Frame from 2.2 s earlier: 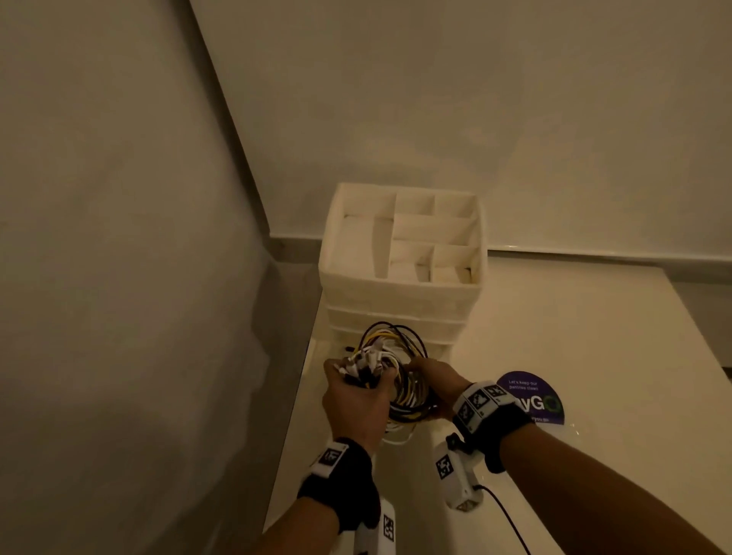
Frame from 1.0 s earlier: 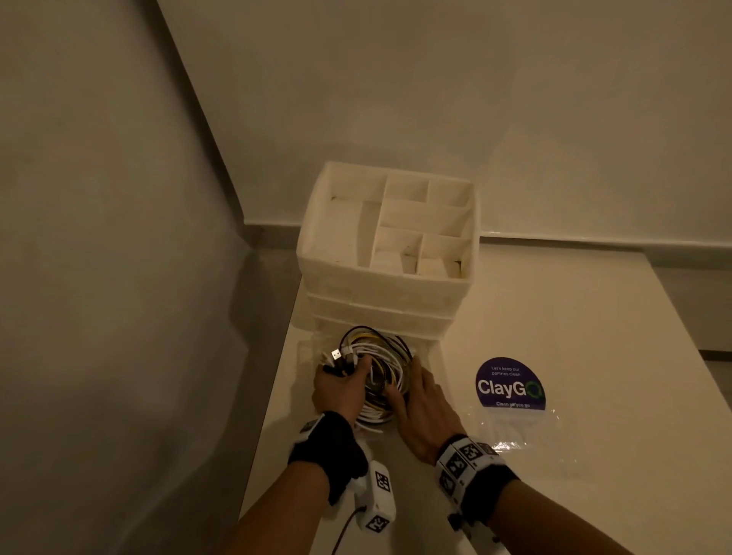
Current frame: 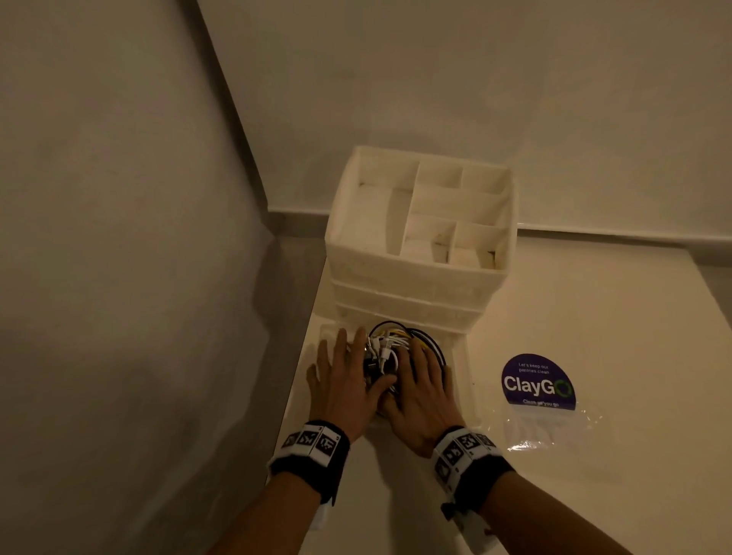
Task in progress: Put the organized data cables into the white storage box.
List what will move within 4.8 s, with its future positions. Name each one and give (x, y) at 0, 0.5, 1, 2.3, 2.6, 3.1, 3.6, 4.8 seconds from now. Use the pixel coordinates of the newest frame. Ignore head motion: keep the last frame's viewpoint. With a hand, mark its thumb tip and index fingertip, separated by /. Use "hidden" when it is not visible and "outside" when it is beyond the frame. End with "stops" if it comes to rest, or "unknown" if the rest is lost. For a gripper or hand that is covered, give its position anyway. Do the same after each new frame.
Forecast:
coiled bundle of white, black and yellow data cables: (399, 366) (411, 366) (398, 358) (392, 352) (394, 352) (394, 354) (411, 358) (417, 346)
clear plastic drawer: (392, 380) (392, 380) (393, 373) (397, 369) (400, 365) (396, 365) (412, 366) (412, 358)
white storage box with top compartments: (419, 240) (419, 240) (421, 239) (416, 239) (426, 239) (424, 242) (437, 240) (437, 231)
left hand: (392, 369)/(360, 324) (404, 367)/(368, 331) (388, 361)/(328, 297) (381, 345)/(348, 291) (380, 346)/(344, 291) (381, 338)/(348, 299) (377, 325)/(360, 299) (380, 336)/(357, 294)
right hand: (381, 389)/(400, 343) (444, 331)/(477, 302) (459, 330)/(459, 319) (458, 352)/(460, 317) (460, 344)/(464, 317) (461, 343)/(464, 320) (473, 343)/(478, 320) (442, 345)/(483, 305)

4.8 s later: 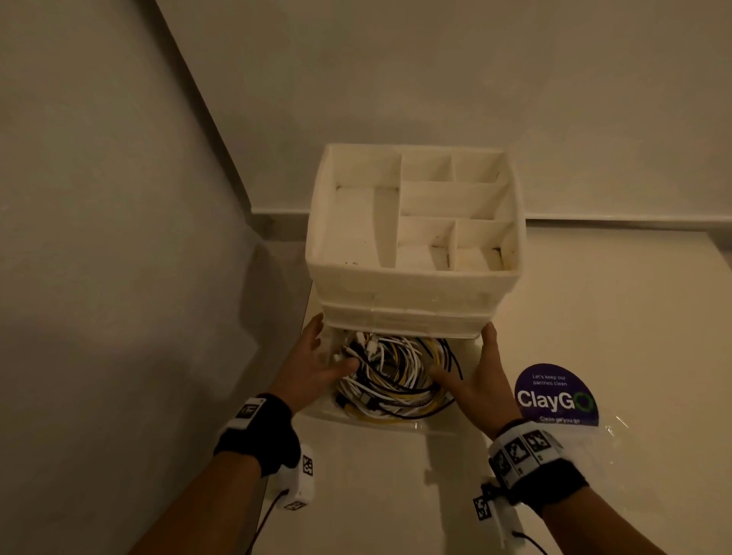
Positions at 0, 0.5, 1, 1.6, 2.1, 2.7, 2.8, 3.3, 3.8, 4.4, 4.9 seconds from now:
coiled bundle of white, black and yellow data cables: (396, 375) (398, 367) (399, 360) (397, 351) (397, 351) (399, 345) (401, 345) (396, 339) (396, 339) (401, 334) (391, 333)
clear plastic drawer: (395, 382) (398, 373) (399, 367) (398, 368) (397, 354) (398, 353) (398, 352) (398, 352) (398, 341) stops
left hand: (361, 357)/(336, 310) (379, 338)/(343, 311) (374, 330)/(344, 305) (321, 397)/(328, 310) (344, 371)/(333, 310) (352, 348)/(337, 316) (363, 347)/(338, 314) (349, 368)/(340, 302) (345, 340)/(336, 317) (387, 322)/(341, 309) (355, 344)/(341, 309)
right hand: (428, 365)/(473, 317) (429, 348)/(472, 316) (431, 337)/(466, 317) (464, 410)/(475, 318) (459, 387)/(466, 316) (466, 380)/(465, 317) (464, 378)/(465, 316) (462, 380)/(466, 315) (457, 351)/(470, 326) stops

